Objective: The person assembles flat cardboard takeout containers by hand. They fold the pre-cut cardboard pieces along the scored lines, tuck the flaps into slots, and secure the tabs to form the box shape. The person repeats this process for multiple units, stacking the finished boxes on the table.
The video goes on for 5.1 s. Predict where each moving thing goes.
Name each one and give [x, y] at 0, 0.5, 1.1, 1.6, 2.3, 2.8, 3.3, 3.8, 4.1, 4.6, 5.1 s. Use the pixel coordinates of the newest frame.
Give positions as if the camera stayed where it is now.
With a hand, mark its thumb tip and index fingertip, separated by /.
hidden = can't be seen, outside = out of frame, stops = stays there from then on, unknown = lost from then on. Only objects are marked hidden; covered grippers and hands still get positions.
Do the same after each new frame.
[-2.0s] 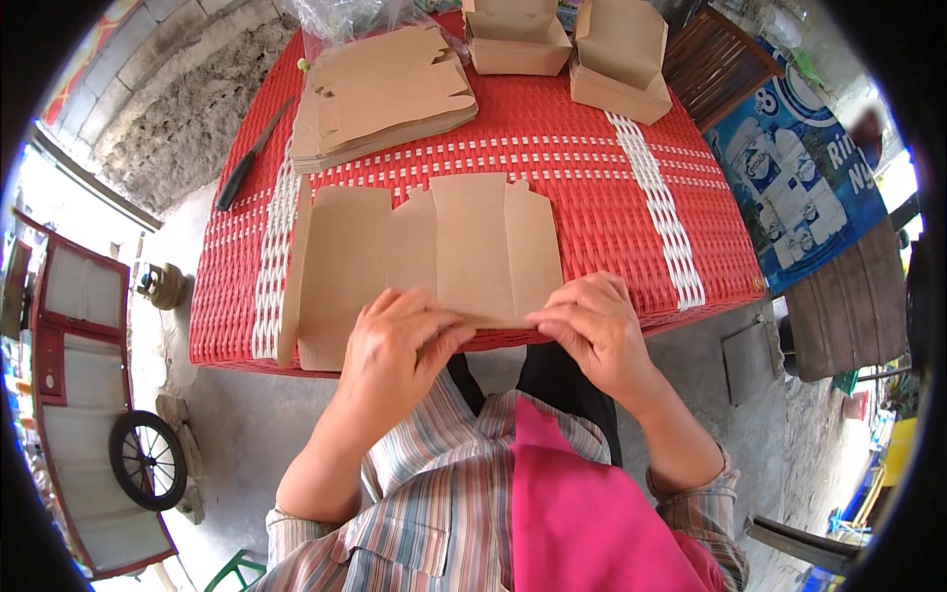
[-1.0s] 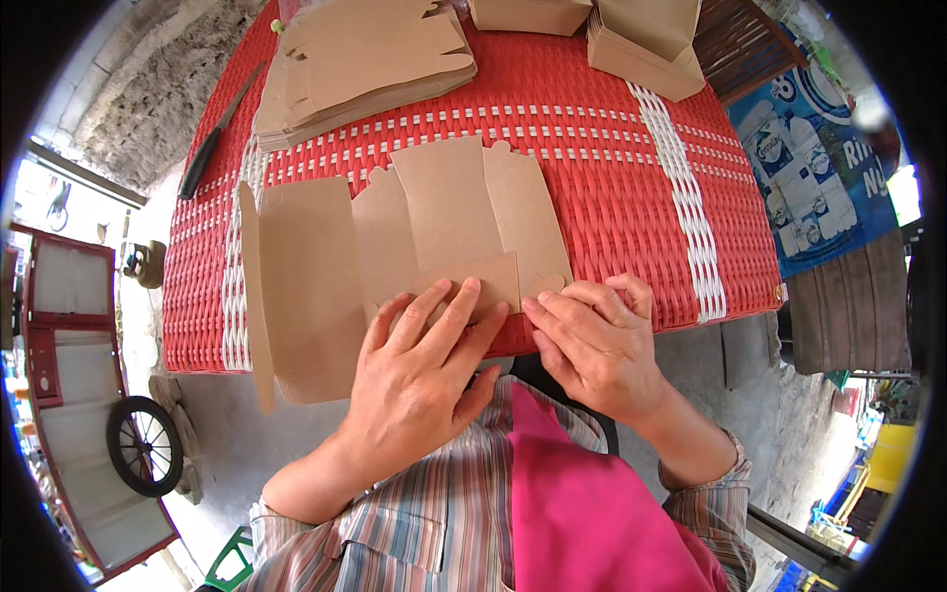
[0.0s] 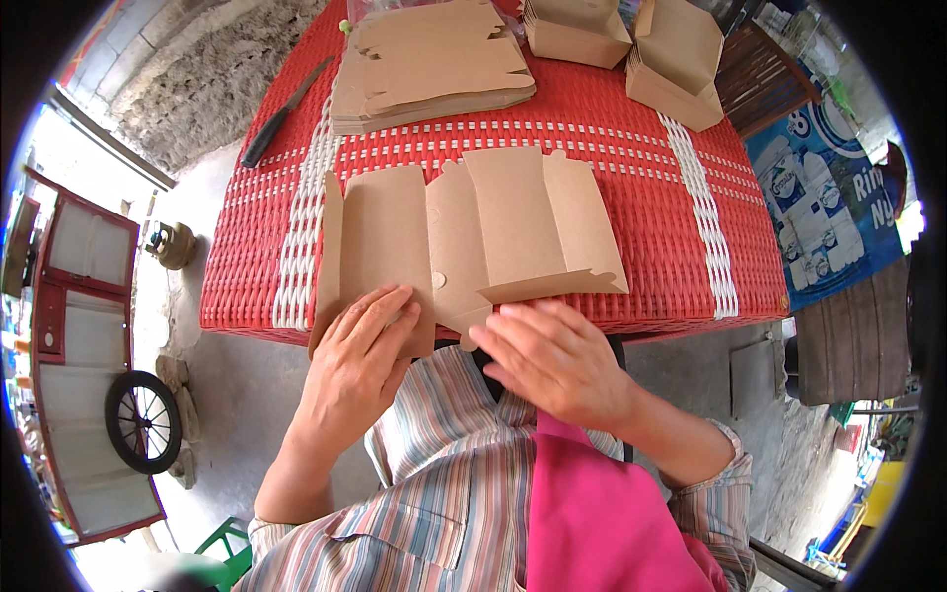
brown cardboard takeout box blank: [466, 241] [467, 230] [464, 229] [470, 216] [468, 215] [473, 212] [468, 216] [480, 219] [513, 224] [480, 254] [476, 239]
left hand: [401, 355]/[413, 309] [391, 312]/[396, 298] [407, 345]/[413, 303] [420, 353]/[417, 290] [341, 337]/[351, 302] [350, 266]/[341, 253] [347, 297]/[341, 246] [375, 361]/[377, 289] [446, 410]/[420, 352] [492, 356]/[499, 313] [483, 335]/[498, 297]
right hand: [511, 367]/[489, 343] [476, 286]/[481, 279] [488, 344]/[458, 306] [462, 347]/[442, 288] [474, 356]/[439, 295] [476, 349]/[442, 290] [471, 346]/[442, 289] [512, 349]/[485, 293] [533, 363]/[516, 340] [647, 287]/[626, 252] [615, 338]/[605, 312]

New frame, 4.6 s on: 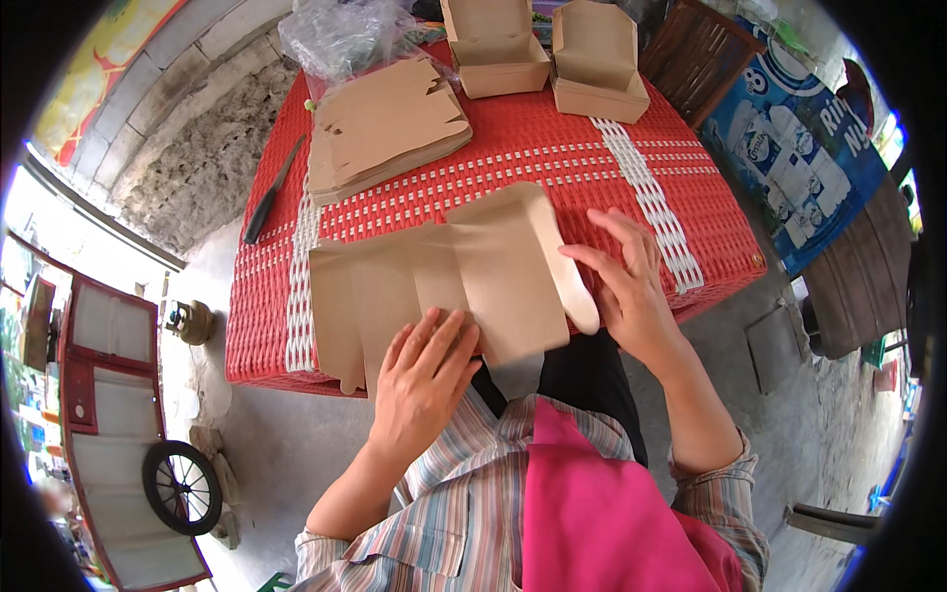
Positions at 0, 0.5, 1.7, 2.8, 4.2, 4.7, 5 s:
brown cardboard takeout box blank: [444, 284] [436, 272] [436, 262] [436, 268] [478, 248] [480, 260] [480, 260]
left hand: [473, 370]/[471, 332] [460, 353]/[465, 317] [492, 346]/[506, 301] [462, 371]/[478, 316] [450, 315]/[450, 284] [472, 370]/[473, 318] [452, 376]/[456, 325]
right hand: [603, 281]/[569, 254] [580, 334]/[560, 311] [552, 331]/[528, 296] [536, 345]/[531, 302] [521, 309]/[503, 284] [514, 348]/[493, 318] [518, 344]/[494, 315]

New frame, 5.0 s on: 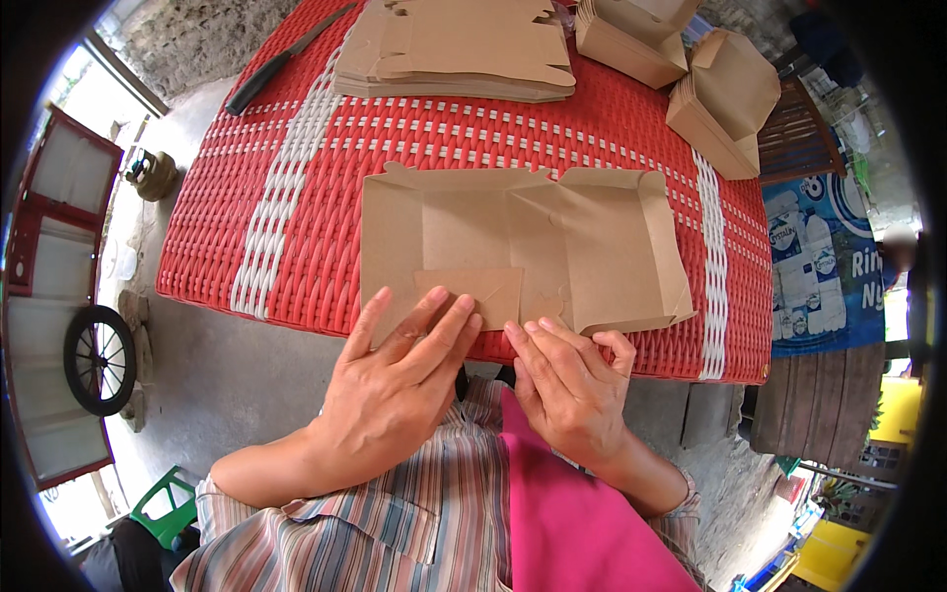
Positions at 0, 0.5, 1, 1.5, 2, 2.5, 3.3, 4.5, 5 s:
brown cardboard takeout box blank: [525, 252] [526, 249] [519, 246] [523, 245] [531, 246] [568, 141] [541, 24] [525, 22] [551, 29]
left hand: [438, 376]/[467, 321] [403, 363]/[415, 326] [395, 316]/[384, 317] [396, 339]/[412, 317] [374, 342]/[386, 316] [497, 210]/[487, 198] [553, 90]/[570, 88] [561, 106]/[581, 99] [554, 82]/[580, 95]
right hand: [528, 365]/[517, 326] [530, 349]/[526, 321] [534, 339]/[530, 318] [534, 343]/[528, 319] [613, 339]/[626, 303] [688, 186]/[723, 155] [605, 145]/[586, 124] [590, 147]/[605, 157] [589, 147]/[609, 121]

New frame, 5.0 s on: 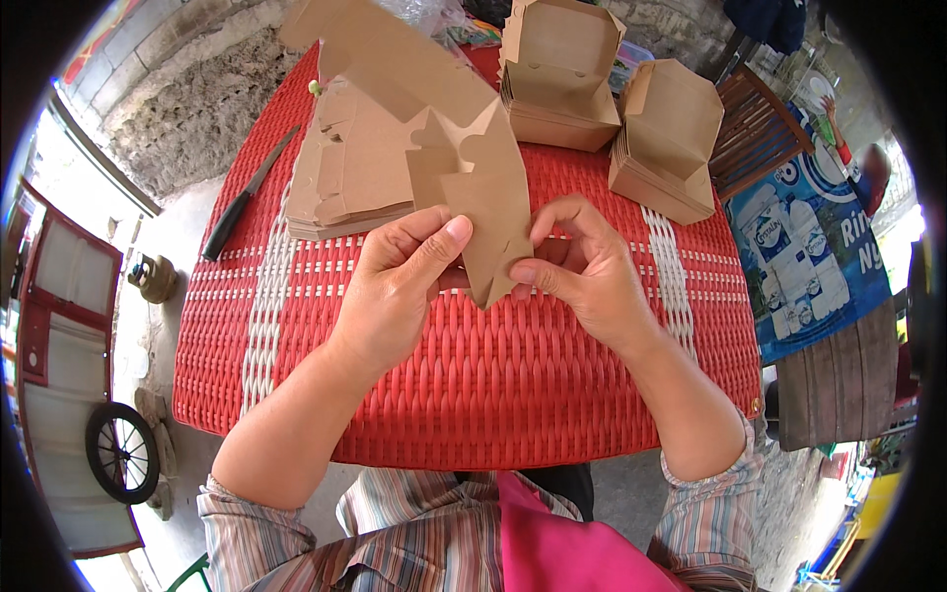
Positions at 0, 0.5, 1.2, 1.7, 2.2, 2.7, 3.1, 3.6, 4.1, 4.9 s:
brown cardboard takeout box blank: [451, 155] [518, 167] [543, 195] [513, 215] [502, 226] [511, 214] [534, 188] [479, 184] [443, 230] [464, 209]
left hand: [459, 222]/[491, 221] [498, 292]/[501, 231] [524, 308]/[517, 238] [521, 298]/[512, 231] [512, 285]/[497, 217] [501, 282]/[489, 198] [423, 230]/[422, 167] [504, 286]/[548, 239] [463, 257]/[456, 233] [455, 239]/[451, 238]
right hand: [512, 267]/[530, 233] [556, 247]/[560, 199] [586, 229]/[611, 177] [574, 258]/[561, 233] [557, 262]/[539, 228] [638, 207]/[655, 125] [565, 237]/[560, 188] [551, 252]/[525, 214] [525, 242]/[490, 213] [500, 302]/[507, 283]

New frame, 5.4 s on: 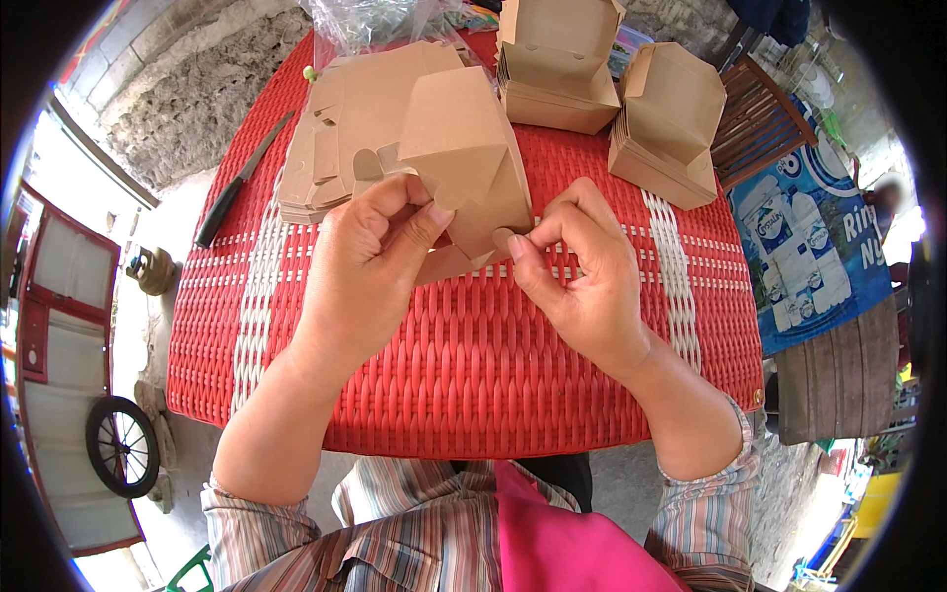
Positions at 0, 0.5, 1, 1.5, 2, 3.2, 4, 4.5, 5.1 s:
brown cardboard takeout box blank: [456, 178] [440, 182] [443, 219] [438, 231] [446, 233] [446, 235] [485, 191] [509, 167] [443, 164]
left hand: [441, 207]/[440, 221] [437, 206]/[445, 211] [469, 252]/[465, 253] [471, 253]/[456, 263] [477, 251]/[472, 246] [468, 241]/[468, 206] [450, 198]/[465, 152] [517, 303]/[510, 203] [497, 258]/[496, 245]
right hand: [512, 246]/[538, 250] [497, 262]/[515, 215] [510, 284]/[495, 217] [517, 309]/[498, 249] [543, 278]/[534, 234] [527, 237]/[515, 180] [466, 266]/[560, 133] [525, 183]/[550, 144] [518, 207]/[498, 207]

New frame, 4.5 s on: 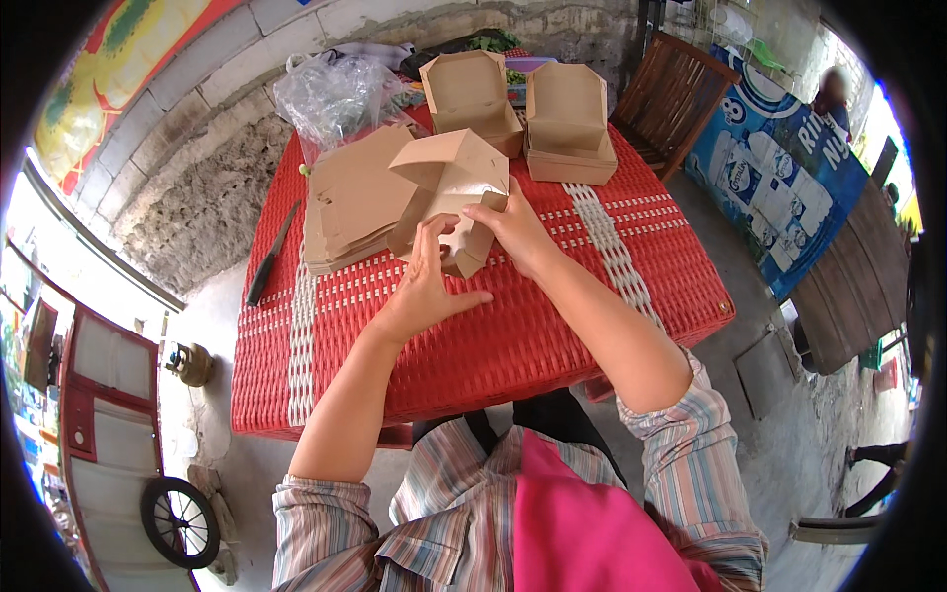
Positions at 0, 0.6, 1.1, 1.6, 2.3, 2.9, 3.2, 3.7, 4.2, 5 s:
brown cardboard takeout box blank: [451, 200] [409, 211] [371, 186] [363, 216] [360, 210] [353, 214] [350, 214] [353, 222] [347, 221] [341, 243]
left hand: [483, 290]/[457, 222] [462, 263]/[458, 254] [431, 220]/[428, 213] [423, 230]/[423, 225] [421, 231]/[421, 229] [418, 229]/[415, 226] [415, 230]/[411, 228] [421, 234]/[417, 230] [414, 229]/[409, 219] [408, 230]/[402, 220]
right hand: [464, 207]/[481, 176] [466, 225]/[457, 231] [448, 198]/[446, 197] [445, 210]/[451, 208] [440, 226]/[442, 228] [441, 217]/[440, 213] [439, 224]/[438, 224] [439, 226]/[440, 226] [434, 225]/[435, 226] [432, 225]/[425, 219]

